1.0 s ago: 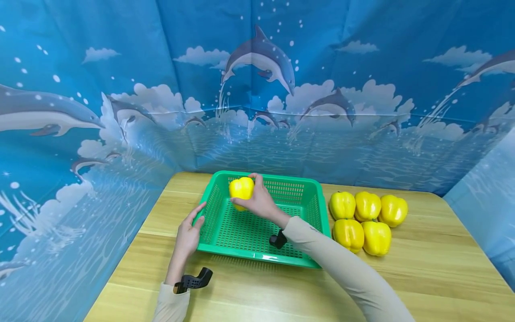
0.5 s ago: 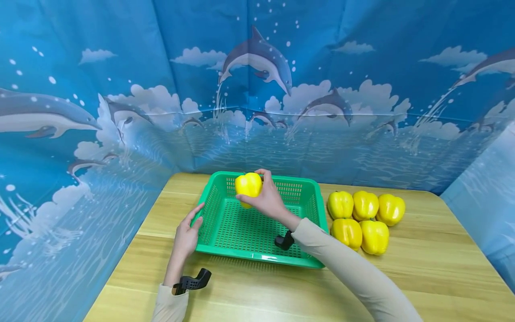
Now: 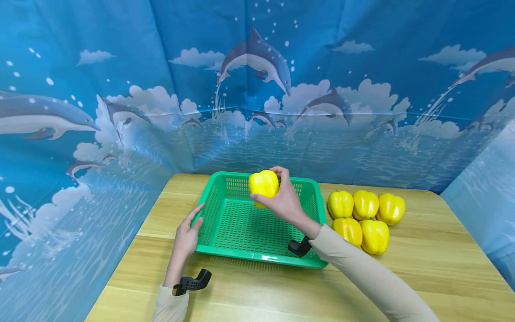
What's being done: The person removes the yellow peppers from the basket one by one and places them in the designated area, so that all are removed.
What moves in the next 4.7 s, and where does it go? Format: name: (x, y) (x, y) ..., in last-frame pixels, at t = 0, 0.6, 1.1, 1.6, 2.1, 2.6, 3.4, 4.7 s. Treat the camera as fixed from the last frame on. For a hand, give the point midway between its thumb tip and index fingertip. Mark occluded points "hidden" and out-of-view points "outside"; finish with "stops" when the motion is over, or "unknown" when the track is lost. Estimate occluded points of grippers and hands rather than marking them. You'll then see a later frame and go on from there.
yellow bell pepper: (264, 186) (307, 192) (350, 204) (396, 217) (414, 227) (412, 235) (405, 240) hidden
right hand: (271, 182) (316, 187) (360, 199) (409, 212) (428, 223) (427, 229) (420, 234) unknown

